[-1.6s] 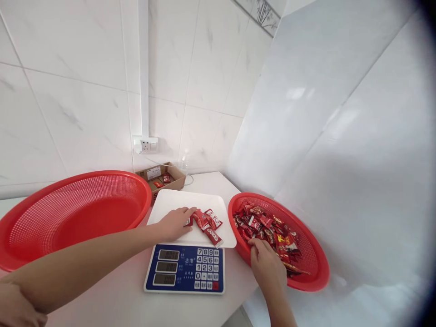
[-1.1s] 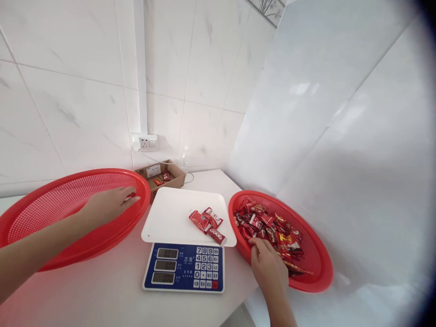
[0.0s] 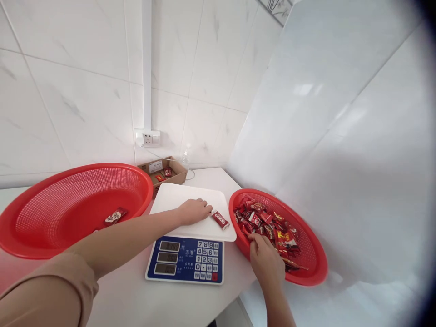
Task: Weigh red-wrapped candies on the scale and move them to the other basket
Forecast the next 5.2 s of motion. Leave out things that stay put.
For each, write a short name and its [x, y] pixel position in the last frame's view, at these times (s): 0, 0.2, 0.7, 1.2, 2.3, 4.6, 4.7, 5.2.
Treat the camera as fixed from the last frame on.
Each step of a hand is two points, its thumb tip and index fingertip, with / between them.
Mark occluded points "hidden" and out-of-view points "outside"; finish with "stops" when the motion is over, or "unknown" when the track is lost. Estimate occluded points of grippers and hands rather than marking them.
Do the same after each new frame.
long red candy with white lettering: [220, 220] [220, 220] [214, 220] hidden hidden [131, 213] stops
red jujube candy packet: hidden hidden hidden hidden [199, 206] [178, 206] stops
pink candy packet: hidden hidden hidden hidden [215, 218] [205, 218] stops
red and yellow candy packet: hidden hidden hidden hidden hidden hidden [227, 196] [205, 204]
right hand: [256, 241]/[248, 238] [256, 241]/[248, 238] [255, 241]/[248, 238] [254, 241]/[249, 238] [217, 204]/[210, 202] [237, 188]/[234, 198] [227, 187]/[226, 197] [209, 205]/[210, 197]

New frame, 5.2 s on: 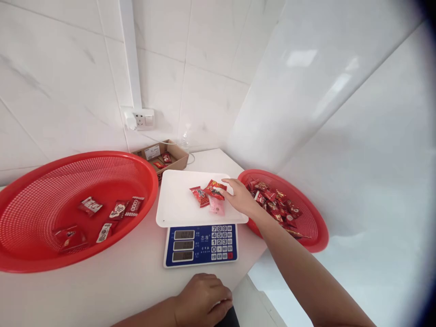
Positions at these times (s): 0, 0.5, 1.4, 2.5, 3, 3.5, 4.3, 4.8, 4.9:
pink candy packet: [217, 205] [216, 207] hidden hidden hidden [276, 216] stops
red and yellow candy packet: [216, 189] [218, 190] [215, 191] [210, 199] stops
dark red candy: hidden hidden hidden hidden hidden [253, 185] [216, 194] [201, 206] [201, 206]
small red and white candy: hidden hidden hidden hidden hidden [262, 179] [223, 192] [226, 184] [223, 183]
right hand: [221, 190]/[219, 181] [213, 211]/[209, 209] [213, 194]/[211, 184] [239, 193]/[240, 196] unknown

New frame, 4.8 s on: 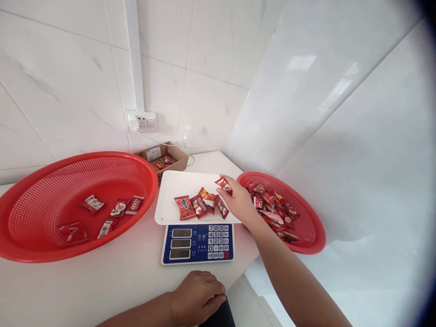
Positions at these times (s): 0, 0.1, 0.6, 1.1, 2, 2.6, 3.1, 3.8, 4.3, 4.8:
small red and white candy: [223, 184] [221, 184] [207, 189] stops
dark red candy: hidden hidden hidden hidden hidden hidden hidden [248, 191] [228, 193] [228, 193]
left hand: [222, 298]/[224, 300] [222, 298]/[224, 300] [222, 298]/[223, 300] [223, 299]/[224, 301] [177, 226]/[178, 220] [194, 315]/[198, 319] [193, 315]/[199, 315] stops
right hand: [218, 188]/[217, 175] [217, 189]/[217, 176] [255, 201]/[254, 192] [267, 221]/[266, 221] [267, 222]/[264, 223] unknown

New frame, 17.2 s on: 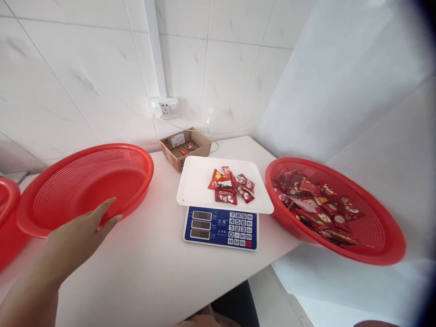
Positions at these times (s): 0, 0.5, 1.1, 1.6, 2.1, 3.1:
red and yellow candy packet: [219, 179] [219, 179] [225, 173] [203, 176] [180, 180] [121, 192]
dark red candy: [245, 193] [245, 193] [245, 193] [245, 193] [245, 193] [225, 186]
dark red candy: [245, 183] [245, 183] [245, 183] [245, 183] [245, 183] [231, 179]

